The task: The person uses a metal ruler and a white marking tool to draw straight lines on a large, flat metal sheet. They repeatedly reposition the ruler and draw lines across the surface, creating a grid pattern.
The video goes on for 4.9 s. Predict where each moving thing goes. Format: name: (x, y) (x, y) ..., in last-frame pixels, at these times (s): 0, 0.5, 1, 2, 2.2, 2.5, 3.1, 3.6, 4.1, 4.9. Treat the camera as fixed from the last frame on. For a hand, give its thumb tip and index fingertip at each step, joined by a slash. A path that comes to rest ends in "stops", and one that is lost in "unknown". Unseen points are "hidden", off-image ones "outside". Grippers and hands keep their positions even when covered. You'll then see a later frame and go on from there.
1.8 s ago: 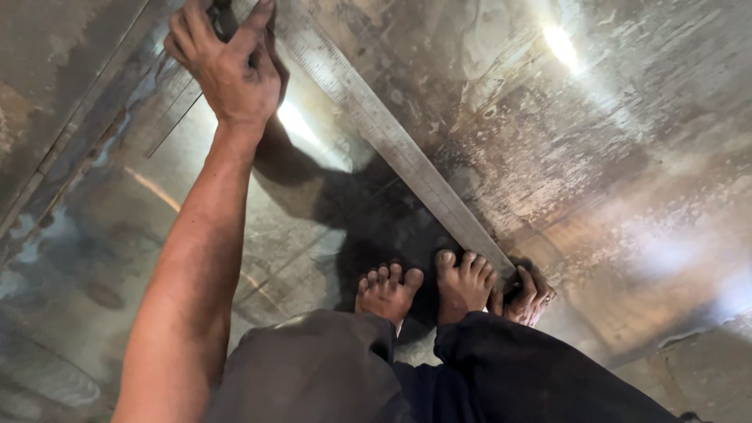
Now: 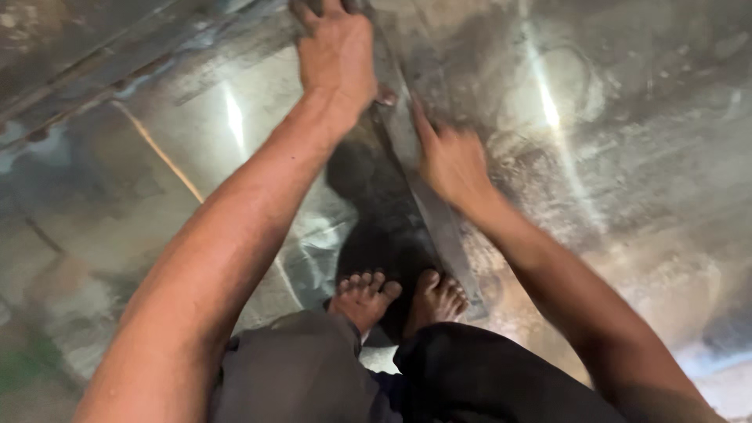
L-shaped metal ruler: (414, 159) (430, 193) (560, 128) (265, 133) (252, 136) (244, 135) (240, 145) (245, 147) (305, 267) (327, 245)
small white marking tool: hidden hidden hidden (321, 105) (313, 114) (301, 126) (278, 150) (328, 207) (372, 256) (393, 209)
left hand: (376, 99)/(335, 39) (438, 265)/(440, 179) (451, 217)/(402, 127) (174, 195)/(139, 181) (182, 190)/(152, 171) (192, 180)/(162, 154) (208, 176)/(181, 160) (213, 187)/(185, 167) (253, 294)/(235, 275) (263, 285)/(242, 261)
right hand: (423, 128)/(405, 76) (539, 337)/(538, 307) (521, 185)/(505, 183) (320, 130)/(332, 81) (326, 122)/(331, 73) (328, 156)/(305, 131) (287, 160)/(279, 149) (313, 323)/(325, 302) (376, 295)/(381, 260) (393, 237)/(405, 205)

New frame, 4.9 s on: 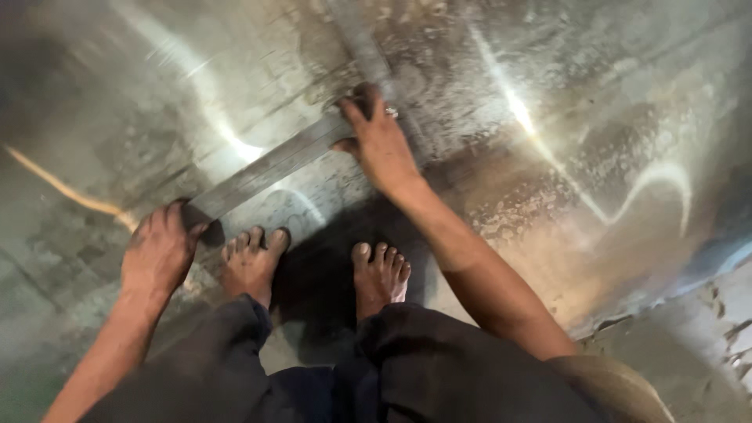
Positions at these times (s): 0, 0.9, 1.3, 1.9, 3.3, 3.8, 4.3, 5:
L-shaped metal ruler: (270, 168) (265, 177) (263, 180) (271, 225) (239, 146) (235, 139) (246, 127) (240, 144)
small white marking tool: (333, 109) (295, 183) (295, 181) hidden (462, 206) (350, 286) (349, 292) (349, 301)
left hand: (206, 228)/(181, 202) (229, 216)/(202, 204) (235, 216)/(205, 203) (238, 278)/(214, 253) (114, 4)/outside (94, 2)/outside (117, 21)/outside (95, 27)/(108, 24)
right hand: (339, 147)/(344, 101) (303, 192)/(296, 182) (300, 189)/(298, 180) (299, 191)/(314, 178) (426, 199)/(443, 179) (333, 292)/(356, 277) (345, 293)/(366, 279) (337, 300)/(357, 285)

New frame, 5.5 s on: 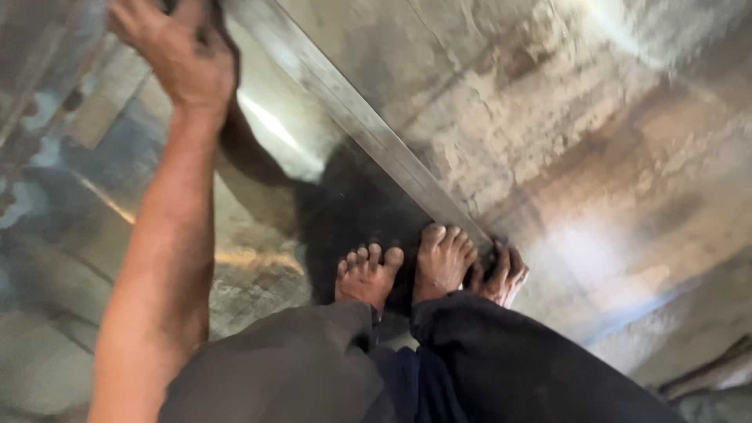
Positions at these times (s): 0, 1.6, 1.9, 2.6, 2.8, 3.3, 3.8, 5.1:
L-shaped metal ruler: (358, 120) (354, 118) outside (188, 151) (190, 151) (185, 145) (177, 155) (285, 247)
small white marking tool: hidden (501, 179) (436, 147) (255, 59) (251, 82) (252, 73) (221, 189) hidden
left hand: (197, 30)/outside (268, 81)/(203, 11) unknown
right hand: (478, 264)/(498, 246) (506, 201)/(504, 170) (477, 110)/(464, 130) (263, 103)/(250, 43) (257, 107)/(242, 44) (257, 95)/(232, 32) (229, 189)/(212, 178) (369, 324)/(367, 301)

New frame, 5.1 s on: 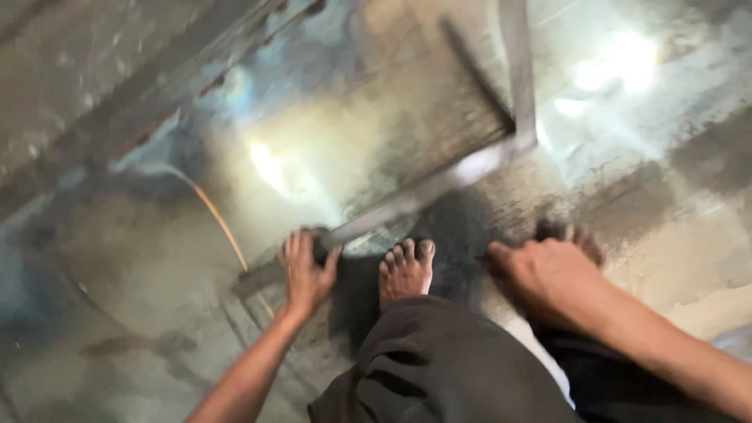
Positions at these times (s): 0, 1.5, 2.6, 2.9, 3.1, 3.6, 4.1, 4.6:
L-shaped metal ruler: (394, 209) (424, 206) (412, 214) (420, 210) (421, 217) (428, 210) (434, 229) (411, 196)
small white marking tool: hidden (495, 151) (426, 227) (476, 180) (518, 141) (528, 136) (496, 183) (463, 231)
left hand: (337, 243)/(320, 227) (356, 263)/(333, 239) (381, 247)/(359, 236) (377, 252)/(358, 239) (373, 258)/(348, 242) (359, 268)/(327, 249) (387, 295)/(350, 281) (421, 197)/(400, 191)
right hand: (497, 272)/(490, 254) (481, 182)/(496, 141) (434, 235)/(429, 227) (443, 251)/(445, 245) (486, 154)/(500, 145) (506, 131)/(512, 139) (575, 134)/(580, 108) (444, 263)/(454, 208)

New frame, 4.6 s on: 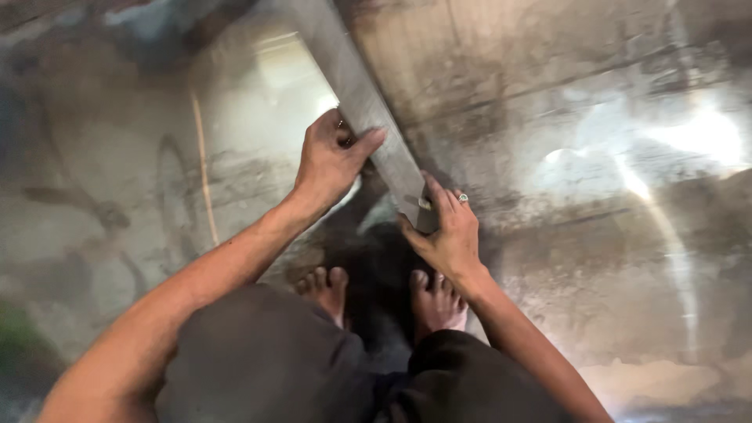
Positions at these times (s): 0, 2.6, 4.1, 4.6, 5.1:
L-shaped metal ruler: (382, 147) (367, 149) (371, 127) (210, 103) (214, 93)
small white marking tool: (423, 203) hidden hidden (228, 128) (294, 61)
left hand: (388, 145)/(373, 138) (291, 21)/(313, 6) (304, 9)/outside (182, 131)/(155, 118) (116, 144)/(93, 121)
right hand: (395, 230)/(421, 177) (420, 302)/(442, 283) (412, 215)/(425, 215) (237, 145)/(236, 117) (285, 82)/(297, 37)

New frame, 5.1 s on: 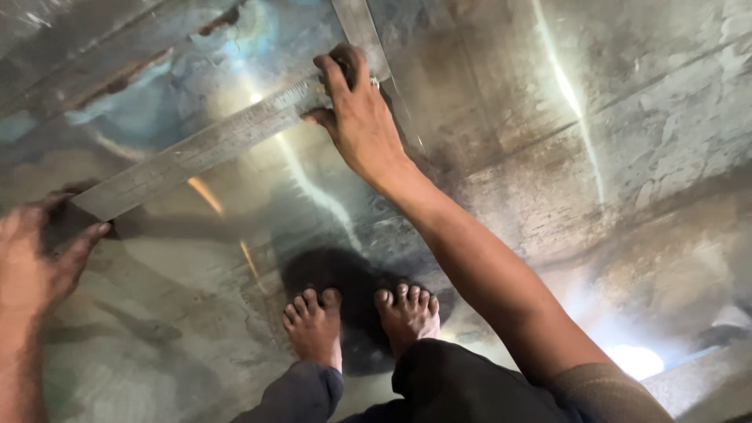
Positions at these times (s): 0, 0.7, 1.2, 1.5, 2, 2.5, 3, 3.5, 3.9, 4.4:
L-shaped metal ruler: (217, 143) (224, 124) (204, 145) (200, 151) (199, 150) (214, 135) (276, 250) (266, 280) (285, 273) (298, 265)
small white marking tool: (321, 89) (264, 159) (222, 163) (236, 155) (195, 178) (241, 214) (285, 248) (326, 279) (385, 202) (383, 204)
left hand: (106, 228)/(66, 210) (124, 201)/(85, 178) (142, 199)/(116, 184) (142, 198)/(121, 188) (140, 195)/(118, 189) (123, 177)/(114, 171) (204, 301)/(182, 281) (194, 325)/(168, 303) (222, 321)/(192, 304) (218, 325)/(191, 299)
right hand: (312, 116)/(322, 60) (283, 166)/(260, 147) (230, 172)/(224, 165) (245, 171)/(248, 164) (203, 187)/(196, 179) (219, 199)/(216, 178) (303, 385)/(321, 345) (338, 308)/(336, 276) (378, 238)/(393, 198) (373, 244)/(390, 202)

